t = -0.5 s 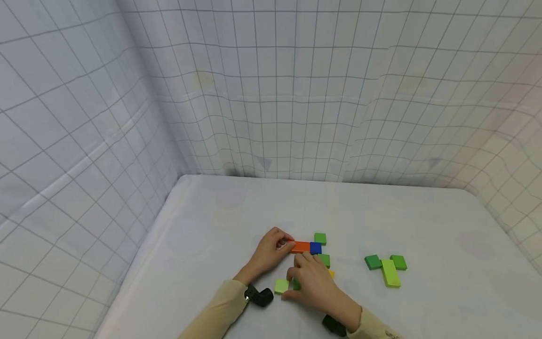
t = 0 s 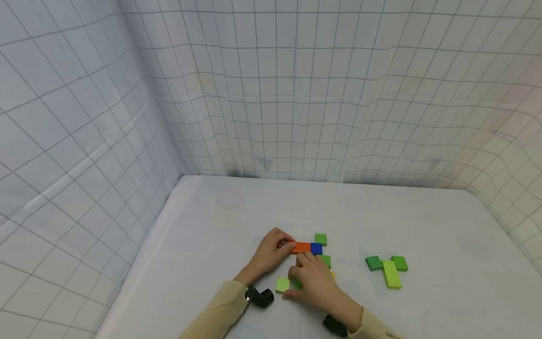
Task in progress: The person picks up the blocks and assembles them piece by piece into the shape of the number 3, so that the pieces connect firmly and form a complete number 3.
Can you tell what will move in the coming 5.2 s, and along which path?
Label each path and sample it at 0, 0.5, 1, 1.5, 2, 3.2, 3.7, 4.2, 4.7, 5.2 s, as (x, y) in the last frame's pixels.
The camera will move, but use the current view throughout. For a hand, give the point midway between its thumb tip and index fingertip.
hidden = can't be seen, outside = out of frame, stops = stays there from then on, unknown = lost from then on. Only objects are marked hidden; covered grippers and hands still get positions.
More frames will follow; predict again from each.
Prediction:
right hand: (277, 289) (278, 289) (279, 288) (279, 286) (280, 286) (280, 286) (290, 278) (357, 254) (392, 256) (385, 258)

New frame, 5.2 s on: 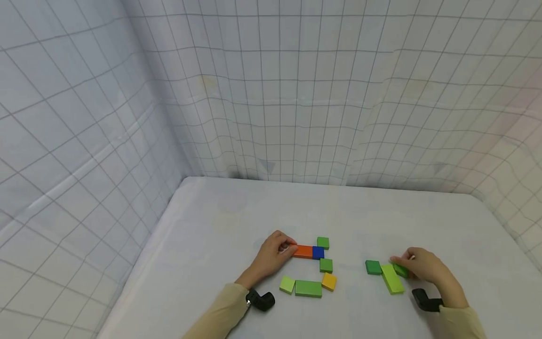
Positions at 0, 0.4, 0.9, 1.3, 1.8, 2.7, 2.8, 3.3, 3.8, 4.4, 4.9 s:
green square block: (401, 269) (396, 254) (382, 245) (381, 239) stops
dark green square block: (373, 267) (373, 267) (373, 267) (372, 267) (353, 248) (328, 227) (328, 227) (322, 227) stops
right hand: (388, 262) (384, 248) (367, 239) (364, 266) (347, 251) (323, 231) (322, 231) (319, 228) stops

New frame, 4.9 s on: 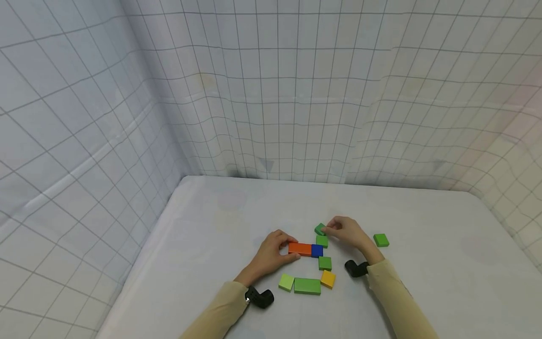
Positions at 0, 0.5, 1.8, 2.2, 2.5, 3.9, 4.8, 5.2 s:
long lime green block: (389, 280) (389, 280) (361, 266) (343, 246) (341, 230) (313, 207) (304, 216) (305, 218)
left hand: (290, 249) (289, 251) (285, 245) (285, 245) (286, 244) (282, 241) stops
right hand: (317, 230) (334, 248) (351, 270) (337, 251) (334, 237) (311, 207) (301, 214) (301, 216)

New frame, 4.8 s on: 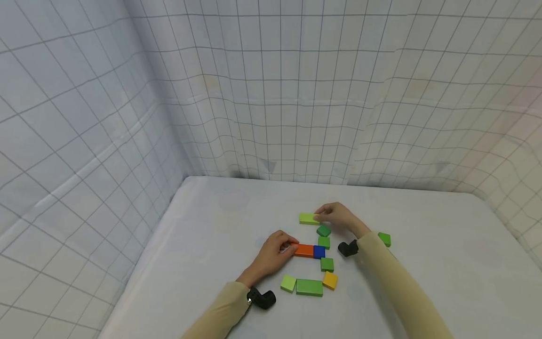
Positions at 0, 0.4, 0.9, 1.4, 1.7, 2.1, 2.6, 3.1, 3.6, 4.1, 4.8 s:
green square block: (384, 239) (384, 239) (384, 239) (384, 239) (384, 239) (384, 239) (384, 240) (373, 234) (334, 211) (316, 204) (297, 208)
right hand: (306, 216) (306, 218) (306, 219) (307, 219) (308, 214) (327, 221) (373, 231) (361, 234) (327, 210) (309, 204) (292, 207)

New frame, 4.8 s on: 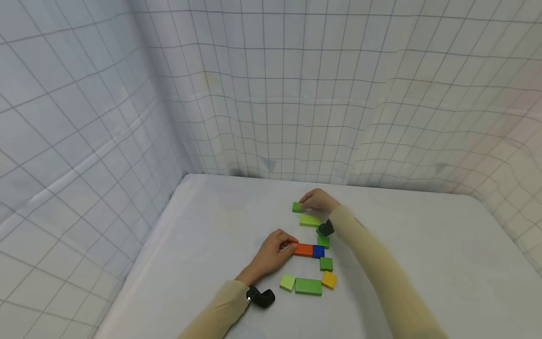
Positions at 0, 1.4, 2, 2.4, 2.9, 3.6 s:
green square block: (297, 207) (294, 218) stops
right hand: (292, 206) (286, 215) (287, 217) (287, 217) (287, 217) (293, 213)

